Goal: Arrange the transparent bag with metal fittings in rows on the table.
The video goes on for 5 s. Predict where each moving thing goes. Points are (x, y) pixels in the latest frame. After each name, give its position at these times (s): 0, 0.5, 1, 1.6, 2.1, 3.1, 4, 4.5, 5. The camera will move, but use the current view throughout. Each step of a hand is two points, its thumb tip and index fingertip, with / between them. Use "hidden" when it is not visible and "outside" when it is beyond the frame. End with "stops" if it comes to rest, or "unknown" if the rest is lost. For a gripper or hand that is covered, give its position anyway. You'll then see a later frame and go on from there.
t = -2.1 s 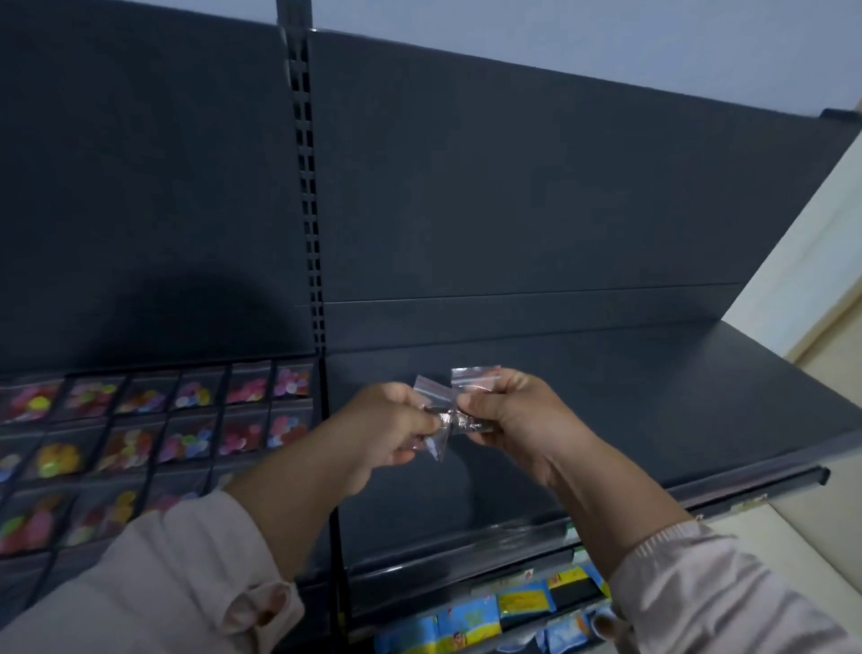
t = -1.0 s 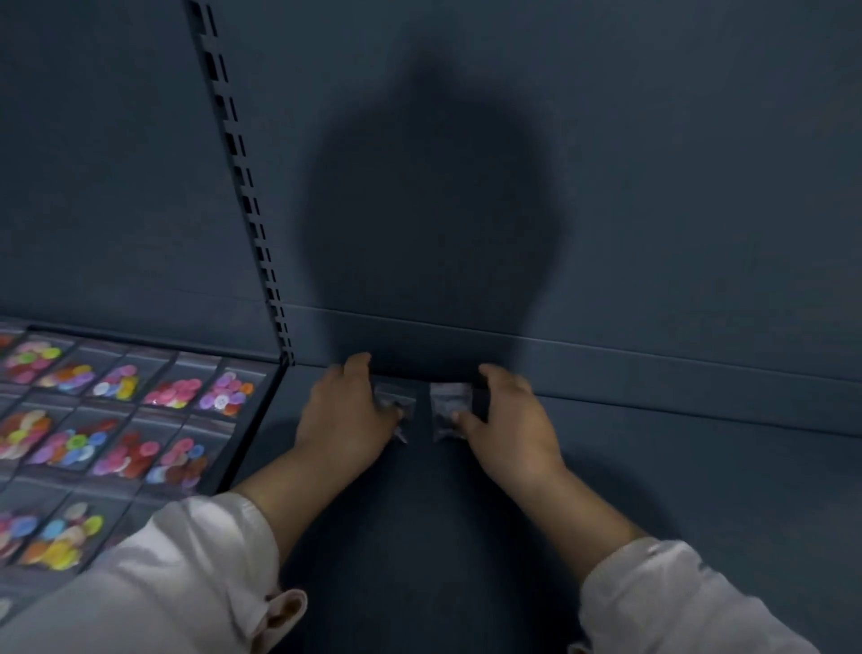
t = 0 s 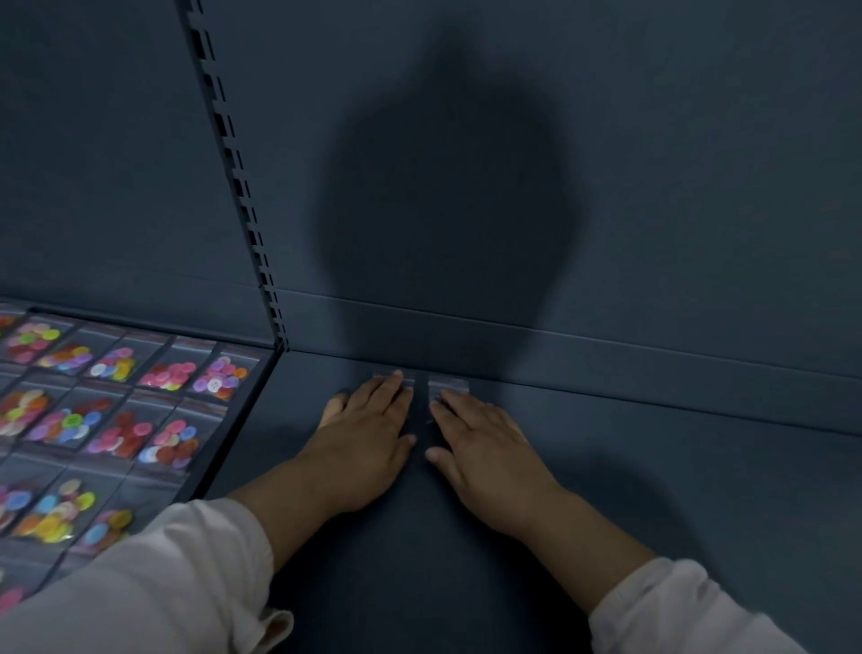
left hand: (417, 429)/(412, 374) (415, 428)/(408, 369) (278, 437)/(264, 364) outside outside outside outside outside outside
right hand: (424, 445)/(430, 391) (426, 445)/(432, 388) (310, 449)/(308, 384) outside outside outside outside outside unknown

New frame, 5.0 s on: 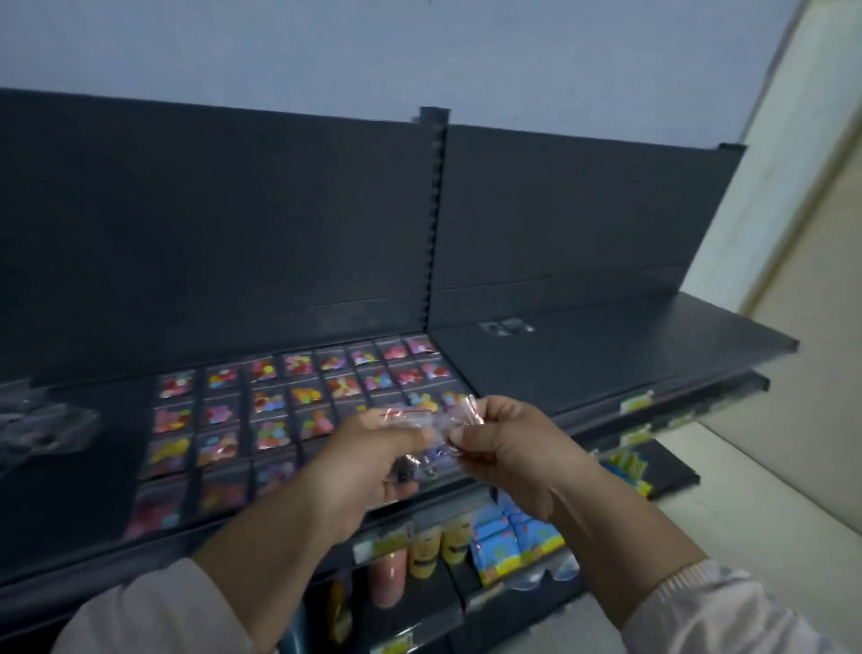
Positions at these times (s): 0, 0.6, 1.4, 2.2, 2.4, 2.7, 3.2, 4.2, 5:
clear zip bag with dark metal fittings: (407, 434) (617, 418) (553, 326) (543, 324) (539, 323) stops
clear zip bag with bluish metal fittings: (451, 429) (661, 411) (608, 328) (562, 323) (561, 320) stops
left hand: (435, 435)/(426, 427) (650, 410)/(644, 404) (560, 323)/(562, 313) (549, 318)/(536, 300) (563, 339)/(552, 327) (571, 334)/(549, 335) (568, 336)/(543, 337) (563, 309)/(517, 297) (386, 509)/(267, 489)
right hand: (444, 437)/(451, 425) (674, 396)/(692, 403) (611, 317)/(615, 318) (568, 306)/(559, 298) (574, 324)/(566, 322) (569, 326)/(561, 324) (565, 333)/(559, 325) (551, 311)/(536, 307) (411, 434)/(338, 416)

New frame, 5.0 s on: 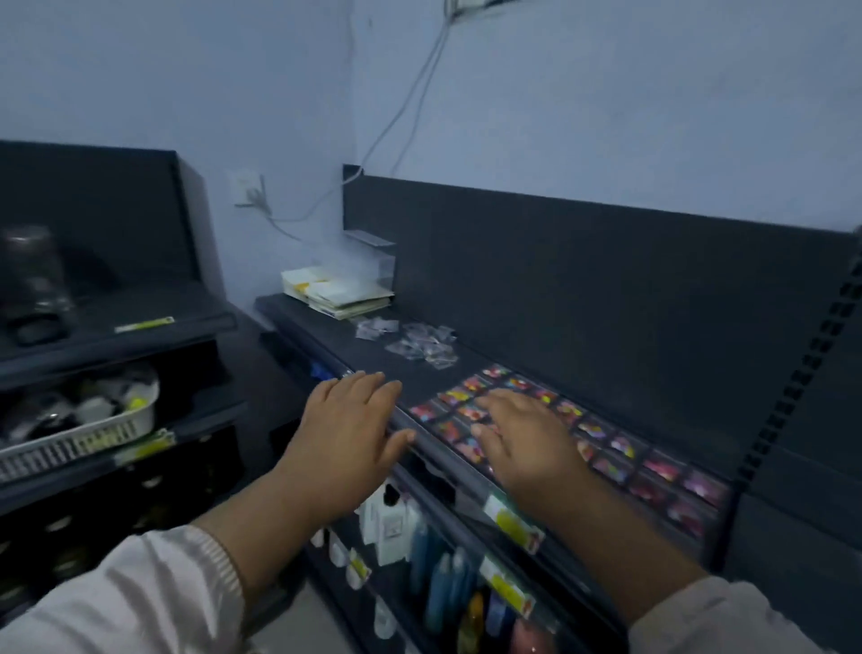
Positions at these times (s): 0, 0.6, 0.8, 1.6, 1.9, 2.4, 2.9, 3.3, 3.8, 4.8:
clear zip bag with metal fittings: hidden hidden hidden (371, 326) (372, 330) (378, 315) (421, 351) (500, 447) outside outside
clear zip bag with silver clasps: hidden hidden hidden (394, 342) (398, 347) (398, 327) (442, 362) (520, 459) outside outside
left hand: (420, 428)/(403, 378) (346, 345)/(337, 317) (355, 330)/(346, 308) (368, 335)/(370, 330) (363, 337)/(367, 336) (379, 314)/(377, 316) (433, 339)/(436, 344) (507, 460)/(524, 444) outside outside
right hand: (474, 420)/(475, 397) (408, 346)/(409, 337) (412, 336)/(414, 329) (387, 344)/(398, 338) (398, 359)/(398, 354) (407, 325)/(401, 321) (455, 355)/(449, 350) (511, 443)/(519, 443) outside outside

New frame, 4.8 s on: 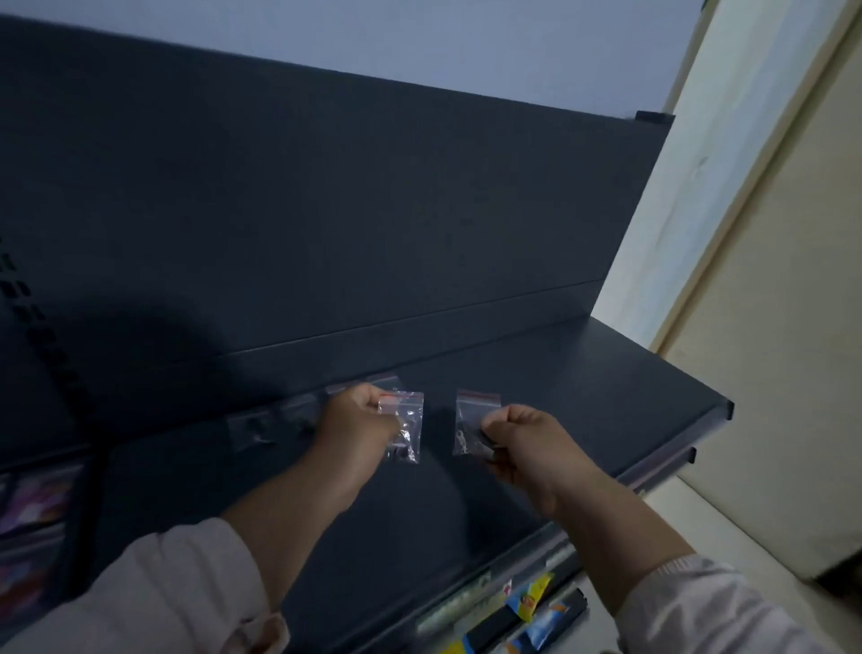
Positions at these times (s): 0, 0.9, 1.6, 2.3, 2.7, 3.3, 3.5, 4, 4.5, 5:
clear zip bag with metal fittings: (401, 425) (436, 379) (424, 376) stops
clear zip bag with silver clasps: (475, 423) (461, 369) stops
left hand: (395, 425)/(402, 411) (433, 369)/(421, 344) (463, 403)/(438, 401) (461, 401)/(434, 397) (449, 398)/(420, 382) (295, 515)/(248, 482) outside unknown
right hand: (484, 422)/(481, 428) (475, 357)/(466, 347) (476, 393)/(460, 383) (474, 392)/(459, 381) (466, 381)/(447, 366) (340, 468)/(308, 425) outside/(89, 605) unknown

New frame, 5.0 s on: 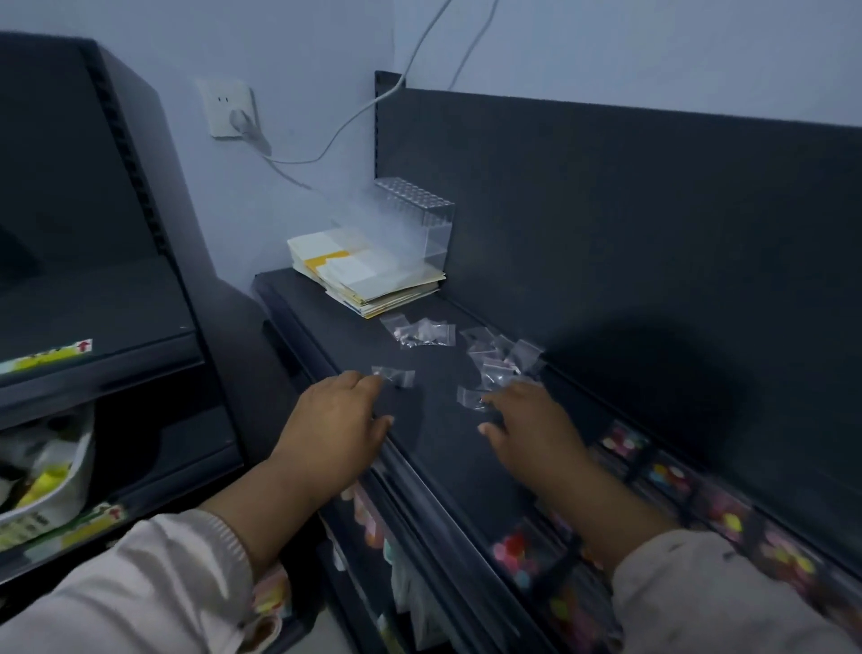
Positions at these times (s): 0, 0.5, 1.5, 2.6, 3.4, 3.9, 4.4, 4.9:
clear zip bag with small metal fittings: (393, 376) (401, 375) (551, 476) hidden hidden hidden outside outside
clear zip bag with black metal fittings: (471, 398) (463, 394) (579, 517) hidden hidden hidden hidden hidden
left hand: (394, 412)/(389, 371) (388, 384)/(391, 377) (555, 496)/(556, 483) unknown
right hand: (479, 422)/(484, 402) (457, 395)/(468, 392) (592, 491)/(588, 487) unknown

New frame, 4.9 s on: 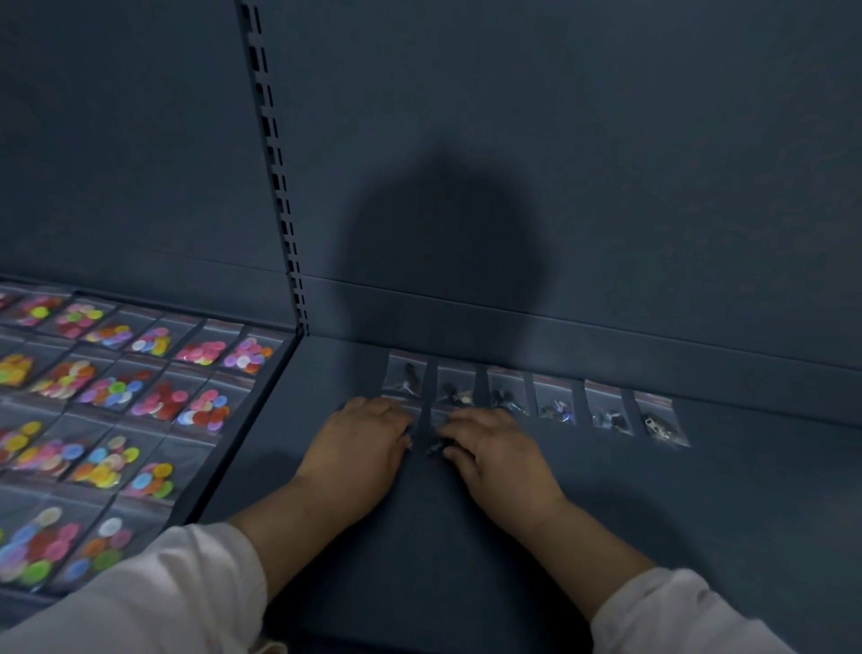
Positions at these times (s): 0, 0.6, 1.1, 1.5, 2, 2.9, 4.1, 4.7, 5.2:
left hand: (410, 428)/(415, 418) (403, 428)/(414, 392) (219, 457)/(210, 425) outside outside outside outside outside outside
right hand: (450, 457)/(442, 443) (443, 444)/(437, 430) (279, 434)/(286, 381) outside outside outside outside outside outside

